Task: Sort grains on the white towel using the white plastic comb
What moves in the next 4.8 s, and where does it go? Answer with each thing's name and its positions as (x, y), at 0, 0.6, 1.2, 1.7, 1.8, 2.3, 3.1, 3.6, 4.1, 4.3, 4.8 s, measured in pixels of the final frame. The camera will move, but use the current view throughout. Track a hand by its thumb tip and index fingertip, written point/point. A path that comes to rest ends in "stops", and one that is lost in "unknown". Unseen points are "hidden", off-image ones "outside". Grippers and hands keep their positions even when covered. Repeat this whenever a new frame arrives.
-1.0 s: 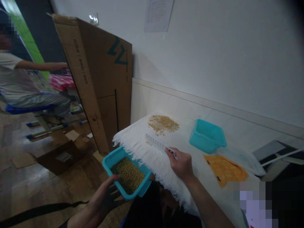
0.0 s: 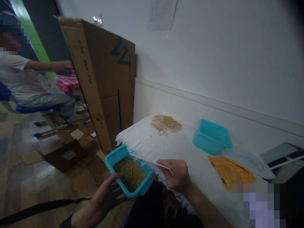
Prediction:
white slotted plastic comb: (153, 165) (169, 133) (167, 133) (170, 131) (170, 133) (168, 133) (166, 134) (161, 136) (156, 142) (153, 146) (147, 152)
right hand: (161, 166)/(156, 166) (176, 136)/(175, 139) (174, 138)/(173, 140) (177, 136)/(176, 137) (178, 136)/(177, 137) (176, 137)/(175, 139) (174, 138)/(174, 141) (170, 140)/(169, 140) (165, 145)/(162, 144) (163, 149)/(159, 148) (157, 155)/(154, 157)

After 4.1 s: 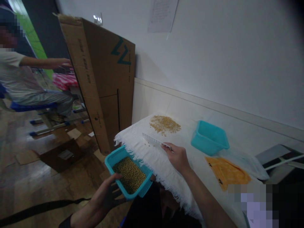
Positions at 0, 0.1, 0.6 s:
white slotted plastic comb: (155, 143) (152, 146) (146, 153)
right hand: (164, 146)/(161, 145) (162, 150)/(158, 149) (156, 156)/(153, 158)

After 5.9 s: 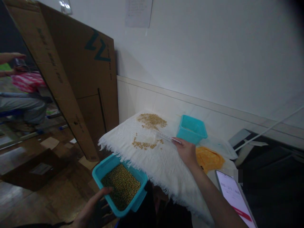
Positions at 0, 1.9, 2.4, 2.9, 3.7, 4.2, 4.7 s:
white slotted plastic comb: (166, 138) (181, 165) (174, 165) (179, 158) (177, 164) (175, 165) (174, 165)
teal plastic tub with beans: (120, 185) (128, 188) stops
left hand: (108, 199)/(109, 188) (115, 194)/(117, 191) unknown
right hand: (173, 141)/(170, 139) (190, 165)/(194, 158) (183, 164)/(187, 157) (187, 160)/(193, 152) (185, 162)/(190, 154) (184, 163)/(189, 156) (182, 164)/(187, 157)

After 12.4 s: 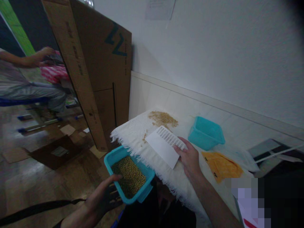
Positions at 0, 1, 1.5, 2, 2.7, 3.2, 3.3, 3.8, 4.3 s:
white slotted plastic comb: (165, 146) (158, 146) (154, 149) (151, 142) (189, 152) (185, 158) (183, 159) (183, 161) (175, 162)
teal plastic tub with beans: (129, 174) (122, 168) (122, 169) (120, 167) (129, 176) (137, 183) (137, 183) (138, 183) (136, 179)
left hand: (119, 175)/(123, 179) (112, 173)/(116, 173) (112, 172)/(117, 173) (112, 169)/(114, 172) unknown
right hand: (172, 144)/(178, 138) (165, 144)/(170, 137) (161, 146)/(166, 139) (156, 140)/(162, 133) (197, 153)/(204, 147) (195, 159)/(201, 152) (194, 160)/(198, 153) (193, 161)/(197, 154) (185, 161)/(188, 153)

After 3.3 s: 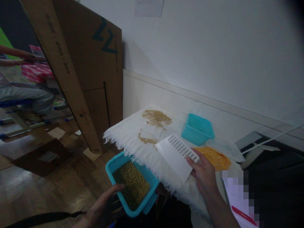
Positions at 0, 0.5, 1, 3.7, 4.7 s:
white slotted plastic comb: (177, 156) (176, 157) (168, 159) (167, 153) (169, 163)
teal plastic tub with beans: (132, 184) (132, 183) (130, 180) (129, 178) hidden
right hand: (186, 156)/(191, 149) (185, 157)/(189, 150) (178, 157)/(181, 150) (176, 151)/(179, 144) (179, 161)/(183, 153)

